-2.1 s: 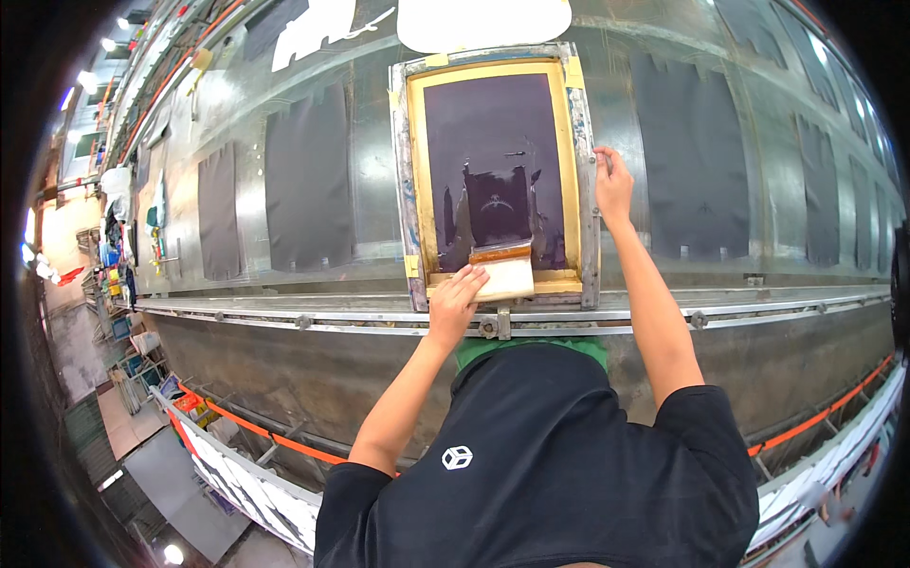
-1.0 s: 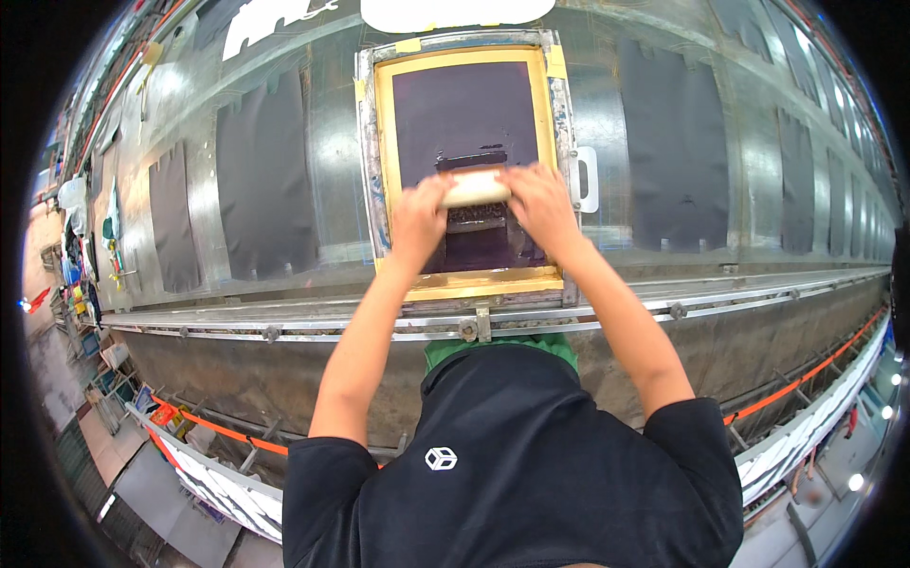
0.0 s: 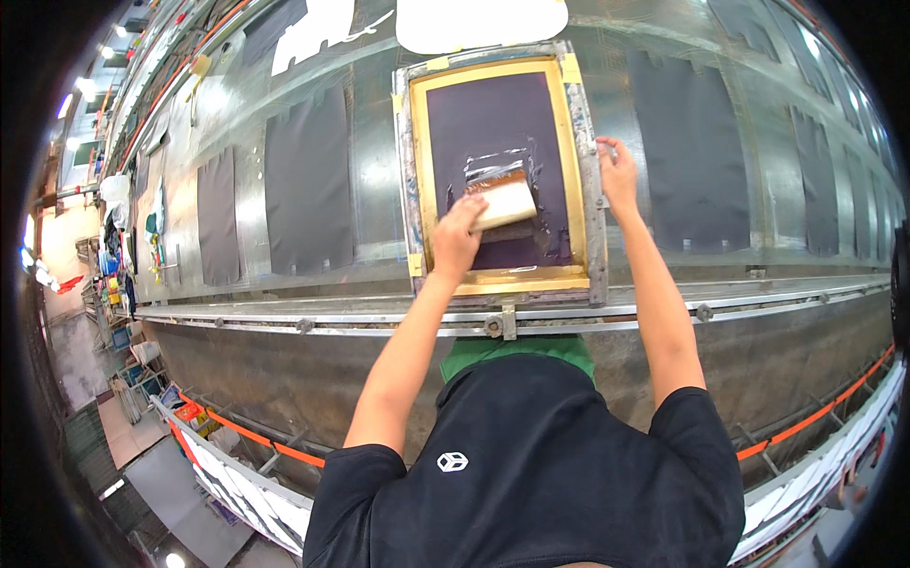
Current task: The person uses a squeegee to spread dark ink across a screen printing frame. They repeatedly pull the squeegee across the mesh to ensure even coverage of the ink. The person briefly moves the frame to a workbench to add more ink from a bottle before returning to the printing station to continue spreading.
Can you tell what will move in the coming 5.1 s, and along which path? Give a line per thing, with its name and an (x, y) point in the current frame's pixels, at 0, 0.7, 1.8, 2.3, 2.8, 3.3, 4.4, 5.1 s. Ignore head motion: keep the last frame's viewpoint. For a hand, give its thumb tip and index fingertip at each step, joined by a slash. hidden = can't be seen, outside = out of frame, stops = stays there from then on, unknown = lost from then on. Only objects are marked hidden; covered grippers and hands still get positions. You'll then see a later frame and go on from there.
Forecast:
screen printing frame with purple mesh: (498, 173) (331, 199) (316, 204) (316, 204) (316, 204) (323, 200) (221, 238) (203, 244)
wooden squeegee with orange blade: (502, 200) (347, 275) (322, 225) (318, 198) (319, 236) (323, 257) (238, 289) (230, 276)
left hand: (475, 225)/(486, 204) (332, 298)/(333, 277) (305, 237)/(310, 223) (301, 211)/(306, 195) (302, 247)/(304, 230) (307, 276)/(310, 260) (229, 297)/(230, 289) (223, 284)/(222, 272)
right hand: (599, 144)/(598, 140) (409, 166)/(411, 161) (342, 235)/(332, 218) (339, 204)/(329, 189) (360, 226)/(374, 199) (389, 159)/(392, 154) (258, 213)/(263, 203) (243, 286)/(234, 271)

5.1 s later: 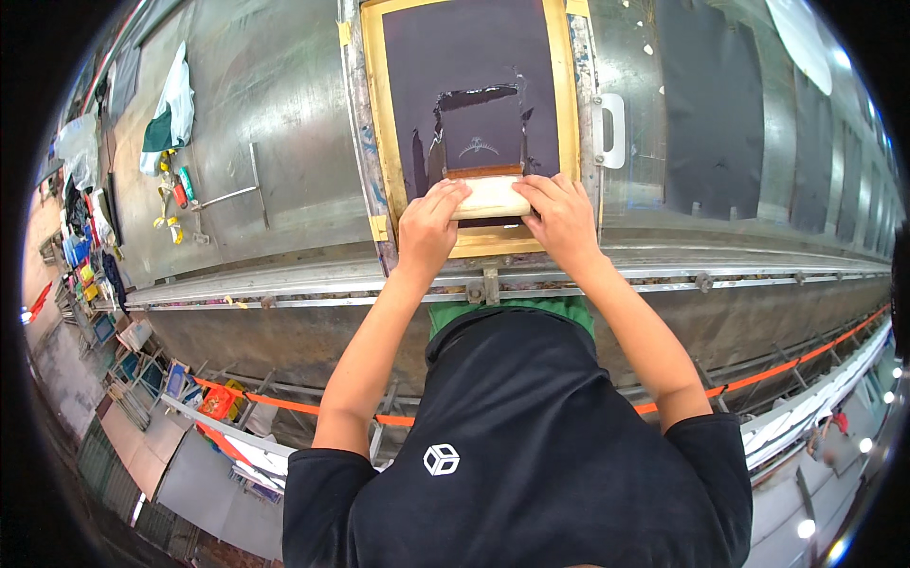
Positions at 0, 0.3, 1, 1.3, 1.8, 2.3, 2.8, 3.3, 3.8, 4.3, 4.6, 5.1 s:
screen printing frame with purple mesh: (471, 121) (471, 121) (471, 121) (484, 110) (368, 189) (146, 434) (138, 359) (171, 392) (141, 368) (134, 361) (122, 353) (113, 344)
wooden squeegee with orange blade: (488, 195) (483, 98) (466, 127) (483, 154) (387, 199) (176, 340) (183, 381) (204, 418) (164, 393) (155, 381) (139, 371) (128, 364)
left hand: (448, 211)/(468, 187) (440, 110)/(458, 83) (429, 143)/(444, 115) (444, 180)/(462, 158) (381, 226)/(382, 211) (185, 359)/(185, 335) (188, 394)/(189, 385) (207, 423)/(211, 418) (165, 399)/(169, 396) (156, 386)/(159, 383) (140, 377)/(143, 374) (128, 368)/(131, 367)
right hand: (528, 215)/(516, 186) (525, 106)/(512, 83) (595, 103)/(609, 88) (598, 79)/(595, 75) (663, 78)/(639, 68) (208, 290)/(213, 205) (117, 296)/(116, 285) (144, 361)/(145, 359) (125, 339)/(126, 338) (121, 336)/(121, 334) (114, 326)/(115, 325) (105, 324)/(107, 323)

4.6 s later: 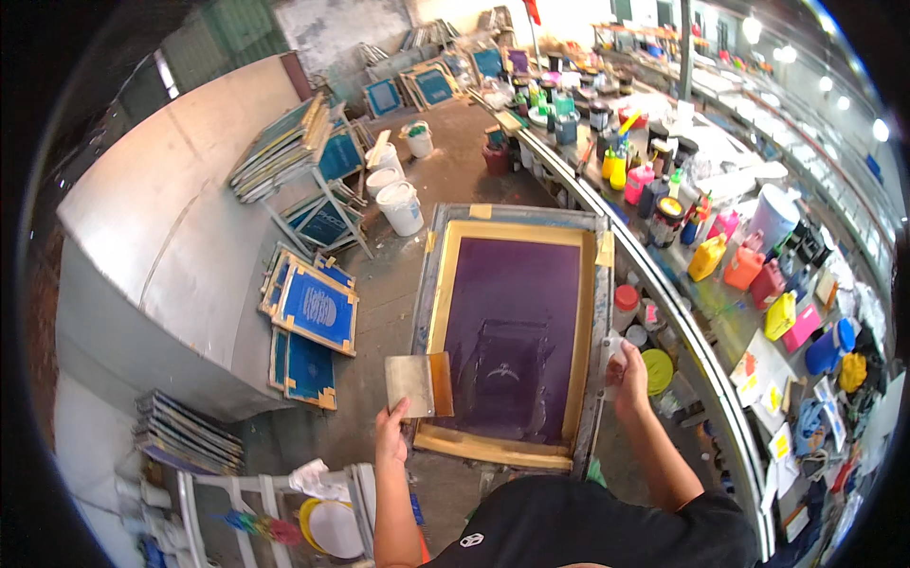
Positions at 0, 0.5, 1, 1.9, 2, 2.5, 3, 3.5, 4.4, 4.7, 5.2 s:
screen printing frame with purple mesh: (509, 338) (457, 203) (421, 151) (421, 111) (422, 103) (440, 88) (465, 72) (506, 65) (569, 85) (578, 89) (581, 95)
wooden squeegee with orange blade: (418, 385) (388, 240) (375, 186) (389, 135) (391, 126) (408, 99) (435, 81) (490, 65) (564, 75) (573, 77) (576, 84)
left hand: (405, 397)/(406, 393) (378, 244)/(376, 248) (368, 187)/(368, 192) (383, 135)/(383, 140) (386, 126)/(386, 131) (404, 98)/(404, 101) (430, 80)/(433, 83) (486, 64)/(487, 65) (560, 72)/(562, 76) (570, 74)/(572, 78) (573, 80)/(575, 84)
right hand: (625, 343)/(620, 341) (534, 200)/(532, 204) (473, 139)/(473, 144) (452, 101)/(453, 103) (453, 95)/(453, 98) (463, 87)/(463, 89) (483, 72)/(484, 74) (512, 69)/(516, 71) (568, 88)/(573, 92) (573, 90)/(577, 96) (595, 72)/(598, 73)

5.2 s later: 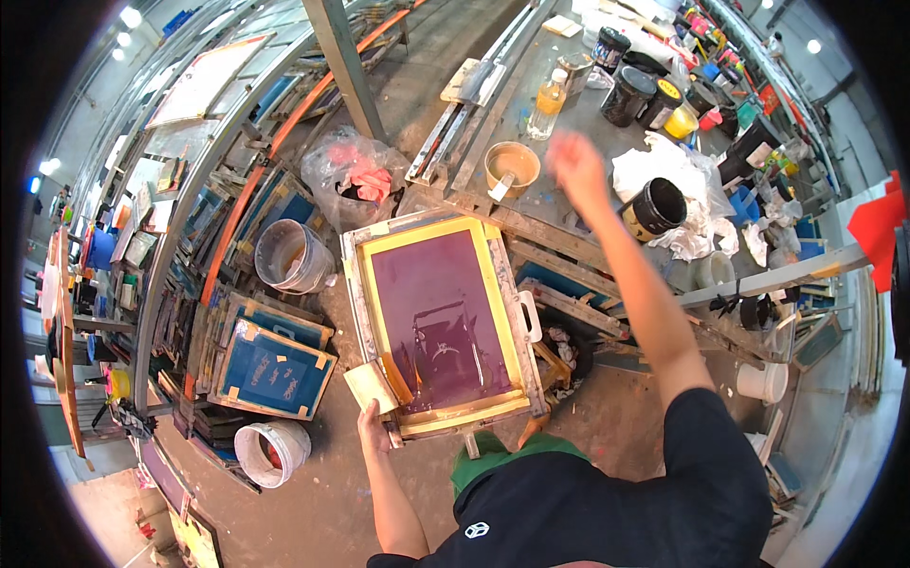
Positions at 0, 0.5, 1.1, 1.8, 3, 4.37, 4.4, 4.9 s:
wooden squeegee with orange blade: (378, 385) (396, 374) (423, 389) (431, 391) (398, 386) (398, 387) (398, 388) (479, 368)
clear plastic bottle with yellow label: (547, 104) (567, 95) (696, 218) (601, 390) (534, 373) (525, 375) (525, 376) (581, 371)
left hand: (372, 401)/(374, 392) (392, 392)/(383, 387) (407, 409)/(408, 390) (411, 410)/(410, 396) (404, 397)/(390, 392) (412, 399)/(400, 389) (409, 401)/(398, 391) (480, 383)/(470, 374)
right hand: (550, 157)/(551, 146) (552, 90)/(565, 83) (727, 216)/(728, 182) (593, 399)/(595, 357) (523, 384)/(506, 369) (516, 389)/(495, 368) (514, 390)/(493, 369) (574, 381)/(578, 341)

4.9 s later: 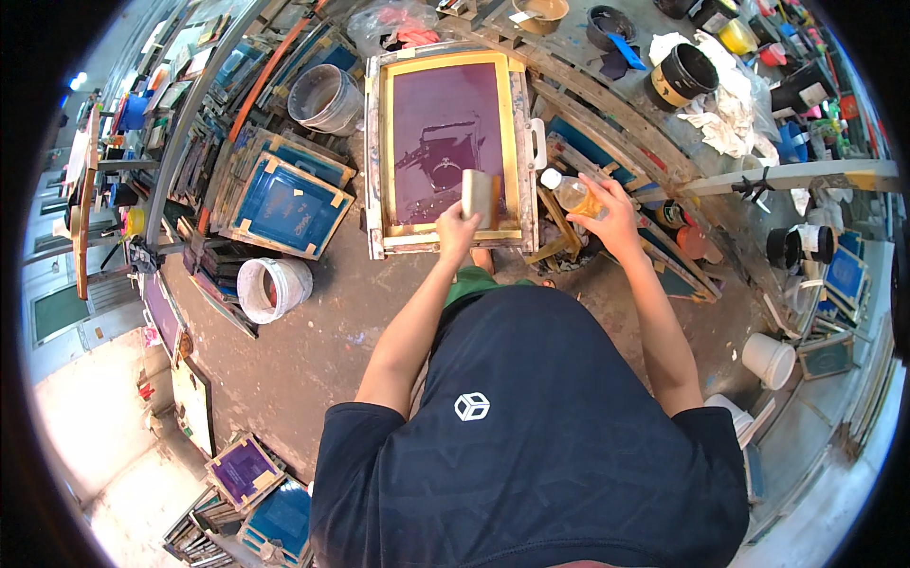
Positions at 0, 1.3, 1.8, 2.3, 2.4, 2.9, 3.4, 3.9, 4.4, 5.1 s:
wooden squeegee with orange blade: (479, 197) (474, 190) (413, 197) (397, 205) (419, 202) (455, 200) (486, 211) (435, 201) (425, 209) (391, 209)
clear plastic bottle with yellow label: (577, 197) (575, 207) (539, 201) (533, 203) (541, 205) (581, 174) (663, 147) (663, 73) (649, 69) (649, 69)
left hand: (477, 212)/(470, 203) (475, 205)/(467, 196) (415, 213)/(408, 207) (403, 215)/(394, 211) (425, 215)/(417, 210) (456, 213)/(449, 206) (472, 220)/(482, 203) (413, 217)/(420, 200) (418, 221)/(414, 207) (379, 202)/(384, 207)
right hand: (570, 218)/(581, 174) (570, 227)/(578, 182) (526, 223)/(513, 194) (520, 222)/(506, 199) (531, 225)/(513, 196) (572, 195)/(586, 149) (656, 149)/(677, 138) (646, 77)/(677, 74) (634, 96)/(660, 96) (550, 137)/(544, 132)

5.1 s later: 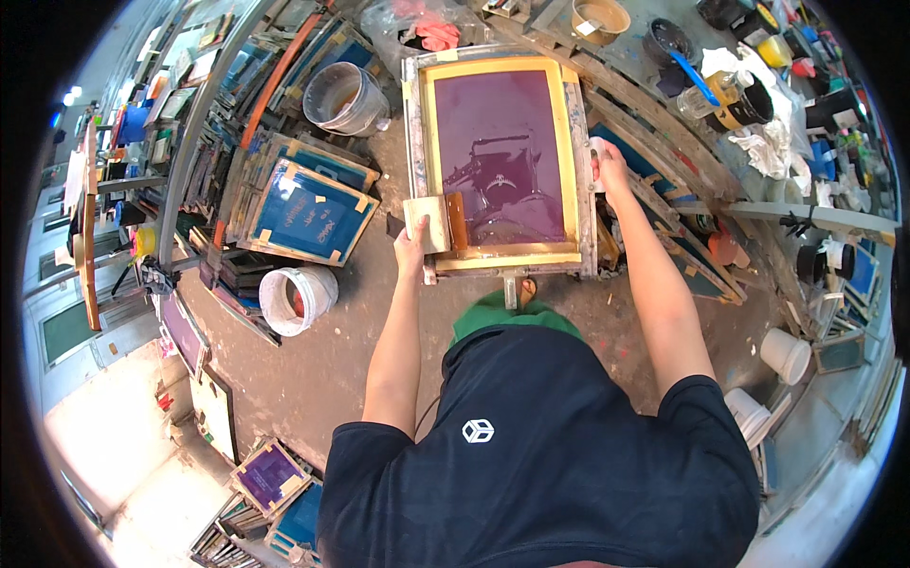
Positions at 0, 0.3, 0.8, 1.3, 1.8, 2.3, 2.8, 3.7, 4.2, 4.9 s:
screen printing frame with purple mesh: (499, 160) (469, 178) (318, 125) outside outside outside hidden hidden hidden hidden
wooden squeegee with orange blade: (434, 223) (397, 237) (263, 228) (270, 40) outside outside hidden hidden hidden hidden
left hand: (422, 217)/(425, 221) (383, 229)/(387, 230) (248, 230)/(256, 229) (255, 35)/(266, 39) outside outside unknown
right hand: (599, 148)/(592, 142) (568, 158)/(567, 154) (404, 90)/(410, 82) outside outside outside unknown

